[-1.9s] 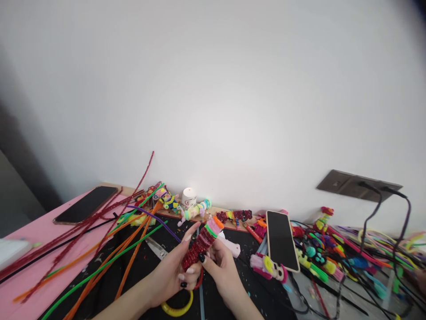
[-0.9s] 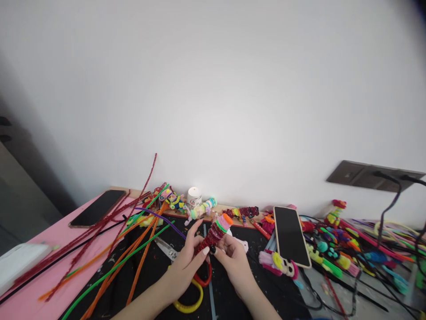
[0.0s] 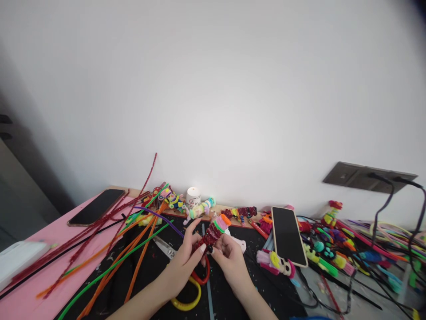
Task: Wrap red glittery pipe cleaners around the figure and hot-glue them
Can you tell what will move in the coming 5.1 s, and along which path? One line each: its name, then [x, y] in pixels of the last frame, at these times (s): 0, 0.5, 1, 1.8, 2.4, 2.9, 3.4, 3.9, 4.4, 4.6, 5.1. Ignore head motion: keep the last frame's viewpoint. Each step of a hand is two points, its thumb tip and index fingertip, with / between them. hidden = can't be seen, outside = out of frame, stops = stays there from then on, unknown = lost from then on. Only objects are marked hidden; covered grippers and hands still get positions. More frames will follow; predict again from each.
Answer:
red glittery pipe cleaner figure with striped top: [211, 236] [211, 236] [211, 235] [212, 235] [212, 235] [211, 235] [209, 232] [203, 224] stops
left hand: [204, 241]/[200, 218] [204, 242]/[200, 219] [203, 240]/[201, 220] [202, 241]/[200, 220] [203, 242]/[201, 220] [202, 243]/[200, 221] [199, 239]/[197, 217] [194, 233]/[191, 213] stops
right hand: [210, 246]/[218, 251] [210, 247]/[219, 251] [210, 246]/[221, 252] [211, 247]/[222, 252] [210, 247]/[222, 253] [211, 250]/[221, 255] [215, 246]/[213, 243] [222, 243]/[215, 241] [223, 262]/[215, 264] [224, 253]/[218, 252] [220, 246]/[214, 238]

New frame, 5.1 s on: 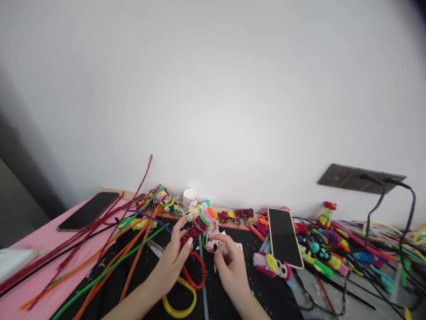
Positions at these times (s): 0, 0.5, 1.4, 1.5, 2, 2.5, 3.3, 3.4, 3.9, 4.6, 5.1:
red glittery pipe cleaner figure with striped top: [198, 227] [198, 227] [199, 227] [199, 227] [198, 226] [195, 225] [193, 222] [193, 223] [199, 233] [210, 244] [210, 245]
left hand: [189, 236]/[186, 216] [189, 236]/[187, 216] [189, 236]/[186, 215] [189, 236]/[186, 215] [188, 235]/[185, 215] [186, 233]/[183, 214] [184, 232]/[182, 212] [185, 232]/[182, 213] [191, 240]/[190, 217] [198, 254]/[204, 229] [199, 253]/[203, 227]
right hand: [216, 249]/[210, 242] [217, 265]/[208, 270] [212, 253]/[209, 261] [211, 254]/[208, 256] [211, 254]/[205, 248] [211, 268]/[199, 254] [206, 260]/[209, 277] [209, 257]/[210, 276] [217, 248]/[220, 232] [220, 243]/[223, 228] [218, 245]/[223, 230]

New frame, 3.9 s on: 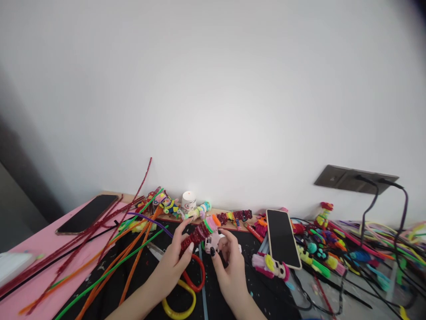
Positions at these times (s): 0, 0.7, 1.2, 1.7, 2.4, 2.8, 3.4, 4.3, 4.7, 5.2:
red glittery pipe cleaner figure with striped top: [198, 235] [209, 246] stops
left hand: [191, 241]/[189, 219] [198, 255]/[204, 230] [198, 255]/[203, 229] [200, 248]/[201, 228] [201, 249]/[201, 227] [200, 250]/[201, 227] [200, 256]/[202, 228] stops
right hand: [216, 250]/[219, 234] [220, 244]/[223, 230] [218, 246]/[222, 231] [208, 255]/[221, 227] [209, 255]/[221, 228] [209, 255]/[221, 227] [207, 253]/[211, 246] stops

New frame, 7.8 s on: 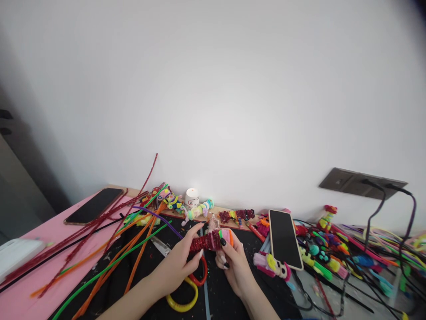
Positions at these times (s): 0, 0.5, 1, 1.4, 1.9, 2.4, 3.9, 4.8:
red glittery pipe cleaner figure with striped top: [211, 241] [211, 241] [211, 241] [213, 243] [213, 243] [212, 243] [211, 242] [217, 251]
left hand: [199, 250]/[202, 224] [198, 251]/[202, 225] [199, 251]/[203, 226] [200, 252]/[204, 226] [200, 252]/[203, 226] [200, 253]/[203, 227] [201, 252]/[204, 227] [181, 219]/[186, 214]
right hand: [222, 239]/[220, 238] [223, 239]/[219, 236] [224, 241]/[220, 235] [230, 252]/[221, 234] [229, 250]/[222, 234] [229, 249]/[221, 235] [228, 244]/[224, 238] [233, 240]/[233, 245]

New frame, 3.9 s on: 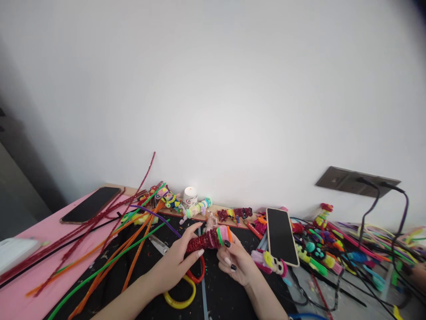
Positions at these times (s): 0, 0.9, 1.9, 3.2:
red glittery pipe cleaner figure with striped top: [209, 240] [214, 248] [214, 250] [204, 271]
red glittery pipe cleaner: [130, 204] [130, 204] hidden [181, 243]
left hand: [199, 249]/[202, 225] [179, 217]/[184, 212] unknown
right hand: [226, 242]/[222, 236] [231, 237]/[231, 243] [230, 239]/[231, 244] [213, 249]/[205, 257]

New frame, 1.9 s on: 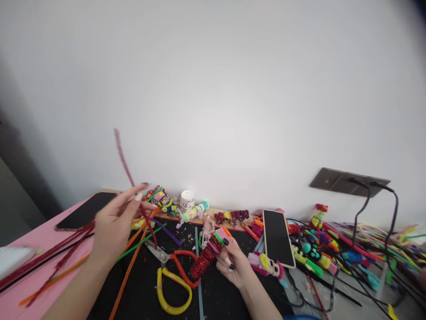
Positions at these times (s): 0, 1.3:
red glittery pipe cleaner figure with striped top: [210, 253] [200, 276]
right hand: [226, 242]/[227, 247] [209, 253]/[201, 261]

